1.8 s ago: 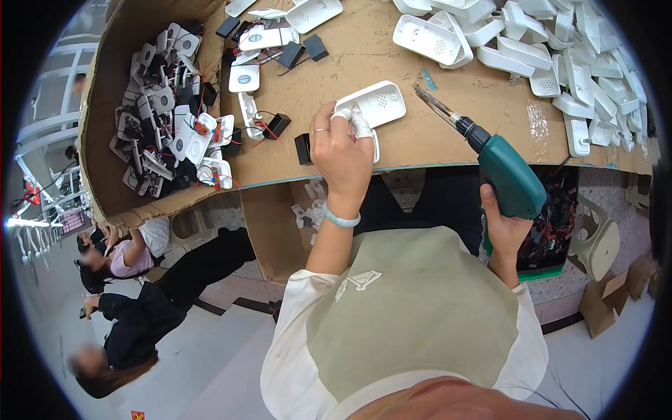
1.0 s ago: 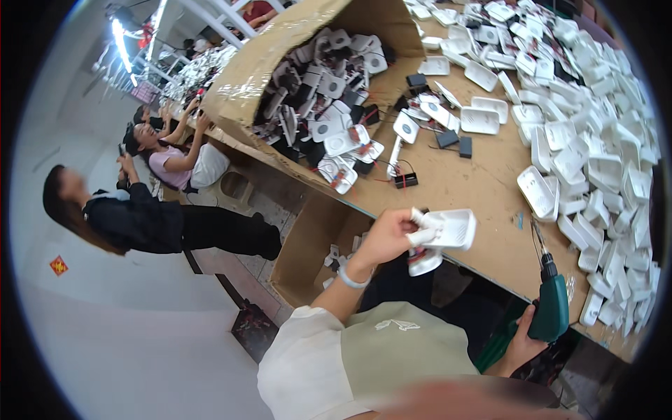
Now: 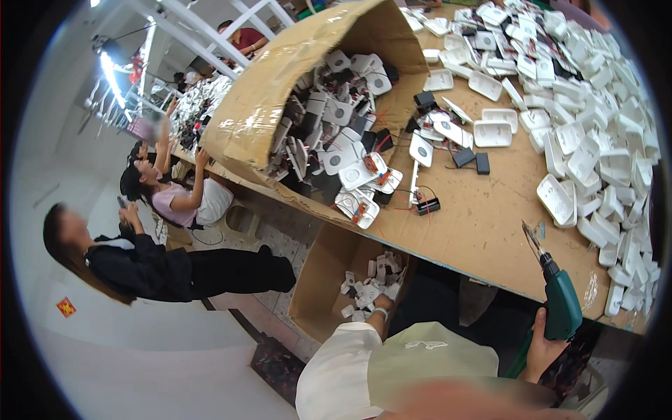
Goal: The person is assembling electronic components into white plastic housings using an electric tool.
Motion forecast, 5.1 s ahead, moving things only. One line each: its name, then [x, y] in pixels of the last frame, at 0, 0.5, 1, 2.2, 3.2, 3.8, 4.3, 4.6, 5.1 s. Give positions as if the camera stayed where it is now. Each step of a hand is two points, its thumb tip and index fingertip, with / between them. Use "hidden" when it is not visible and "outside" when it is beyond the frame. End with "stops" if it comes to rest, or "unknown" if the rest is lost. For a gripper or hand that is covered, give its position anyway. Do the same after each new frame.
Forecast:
green soldering gun: [561, 300] [589, 313] [588, 328] [585, 319] [576, 325] [559, 327] [557, 323] [557, 324] [543, 317]
white plastic housing: [555, 198] [555, 198] [519, 229] [521, 239] stops
white cover with wired battery: hidden hidden hidden hidden [461, 227] [457, 230] [456, 229] [447, 226] [479, 237]
left hand: [391, 302]/[386, 302] [491, 254]/[497, 234] [505, 250]/[506, 247] [451, 115]/[451, 108] [456, 214]/[458, 197] [434, 219]/[439, 211] [440, 218]/[439, 208] [418, 205]/[418, 195] [482, 255]/[486, 250]
right hand: [541, 308]/[551, 305] [570, 313]/[575, 309] [571, 326]/[583, 320] [566, 315]/[576, 310] [553, 325]/[570, 318] [538, 328]/[553, 321] [533, 326]/[550, 316] [536, 325]/[550, 318] [527, 321]/[537, 316]

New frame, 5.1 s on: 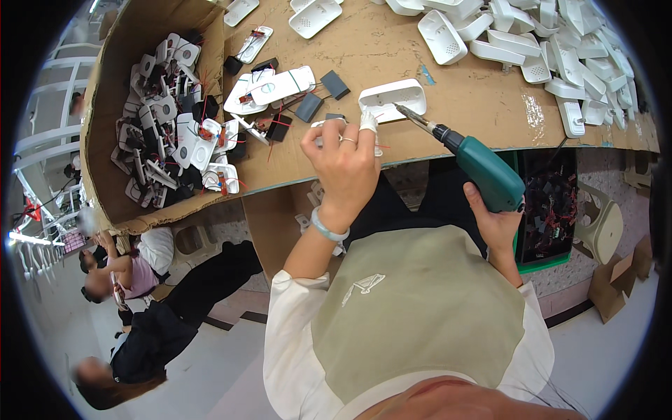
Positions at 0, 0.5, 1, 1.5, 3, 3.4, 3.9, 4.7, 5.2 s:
green soldering gun: [486, 170] [461, 159] [445, 156] [441, 155] [454, 164] [471, 183] [474, 187] [450, 164] [444, 161]
white plastic housing: [393, 101] [392, 101] [393, 100] [394, 99] [394, 101] [388, 110] [383, 118] stops
left hand: [367, 142]/[365, 134] [361, 121]/[362, 119] [368, 121]/[364, 118] [364, 120]/[363, 120] [364, 126]/[359, 119] [360, 140]/[357, 141] [355, 153]/[358, 146] [350, 131]/[351, 124] [353, 133]/[352, 123]
right hand: [466, 183]/[477, 172] [449, 172]/[461, 161] [440, 168]/[453, 158] [442, 171]/[451, 160] [447, 179]/[461, 166] [456, 196]/[470, 180] [456, 196]/[470, 184] [439, 179]/[452, 165] [433, 176]/[447, 162]

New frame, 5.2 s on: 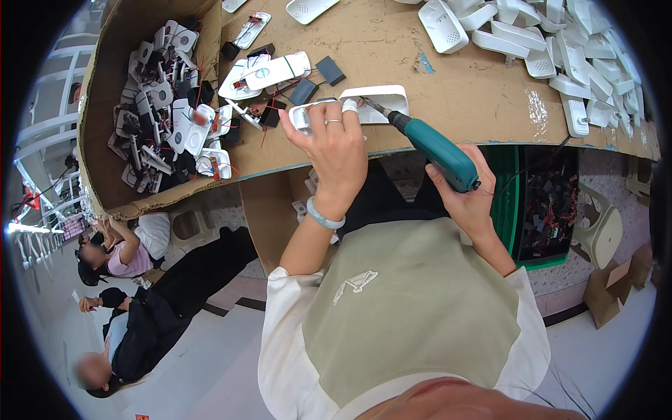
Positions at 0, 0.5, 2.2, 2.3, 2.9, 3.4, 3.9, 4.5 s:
green soldering gun: [440, 152] [437, 152] [509, 166] [505, 162] [513, 166] [573, 169] [552, 142] [544, 151]
white plastic housing: [374, 105] [374, 105] [308, 164] [264, 190] hidden hidden hidden hidden
white plastic housing: [443, 26] [443, 26] [443, 26] [443, 26] [443, 26] [444, 24] [395, 88] [395, 88]
white cover with wired battery: [302, 117] [302, 117] hidden [294, 184] hidden hidden hidden hidden
left hand: [347, 120]/[346, 110] [347, 119]/[348, 114] [293, 180]/[287, 174] [274, 202]/[266, 193] [328, 205]/[324, 201] [427, 50]/[439, 40] [339, 67]/[320, 63] [263, 9]/[257, 8]
right hand: [428, 166]/[443, 153] [431, 168]/[443, 153] [481, 178]/[495, 169] [477, 174]/[491, 165] [490, 173]/[506, 166] [545, 171]/[554, 162] [526, 148]/[534, 139] [516, 157]/[525, 154]

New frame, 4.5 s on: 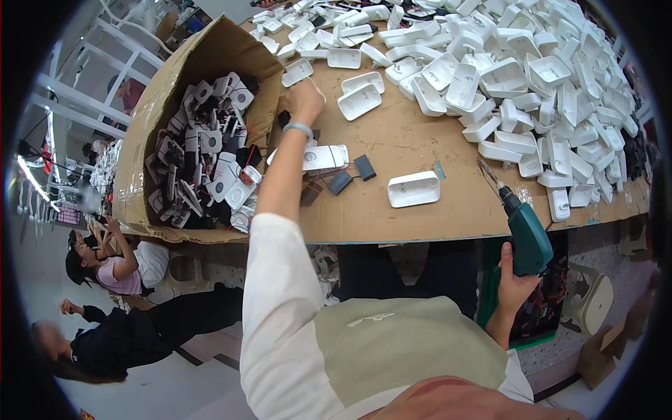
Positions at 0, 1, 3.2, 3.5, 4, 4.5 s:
green soldering gun: [527, 235] [464, 243] [458, 236] [471, 243] [473, 246] [463, 235]
left hand: [311, 91]/[306, 88] [395, 208]/[389, 204] [396, 199]/[389, 193] [396, 201]/[389, 196] [394, 205]/[391, 192] [394, 193]/[390, 190]
right hand: [504, 243]/[512, 240] [453, 253]/[465, 245] [449, 247]/[461, 237] [456, 253]/[468, 245] [458, 255]/[469, 247] [451, 245]/[465, 236]

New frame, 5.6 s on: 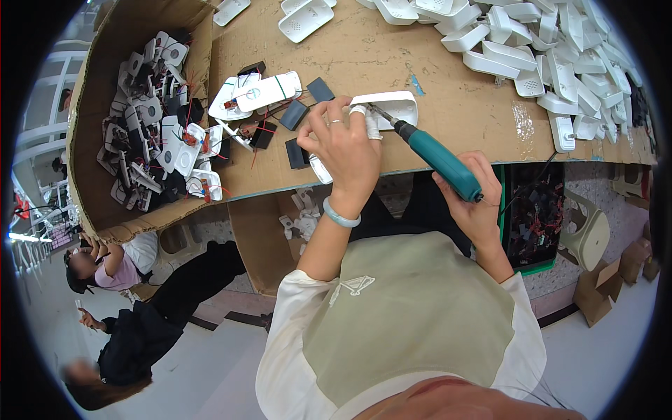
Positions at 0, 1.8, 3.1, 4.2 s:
green soldering gun: [442, 163] [483, 175] [536, 173] [519, 182]
left hand: [362, 126]/[358, 121] [323, 222]/[318, 222] [249, 92]/[247, 67] [237, 125]/[234, 115]
right hand: [442, 177]/[450, 164] [461, 189]/[478, 176] [511, 180]/[521, 172] [494, 188]/[512, 177]

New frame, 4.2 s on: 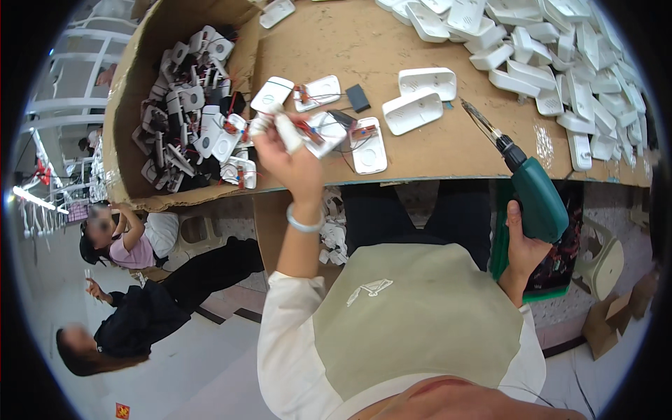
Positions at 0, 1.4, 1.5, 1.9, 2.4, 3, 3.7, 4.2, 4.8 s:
green soldering gun: [537, 195] [502, 174] [496, 175] [487, 170] [483, 170] [480, 169] [493, 176] [504, 188] [511, 191]
white cover with wired battery: [369, 145] hidden hidden hidden hidden hidden hidden hidden [421, 141]
white cover with wired battery: [323, 133] [376, 139] stops
left hand: [280, 117]/[277, 108] [419, 127]/[417, 120] [417, 123]/[416, 118] [415, 123]/[414, 113] [412, 124]/[413, 114] [408, 126]/[413, 112] [409, 126]/[412, 113] [419, 122]/[410, 109] [415, 132]/[414, 122]
right hand: [513, 201]/[530, 191] [489, 183]/[500, 178] [482, 184]/[496, 178] [478, 180]/[492, 171] [473, 181]/[488, 171] [476, 181]/[488, 172] [480, 185]/[495, 175] [489, 195]/[502, 189] [492, 196]/[505, 190]

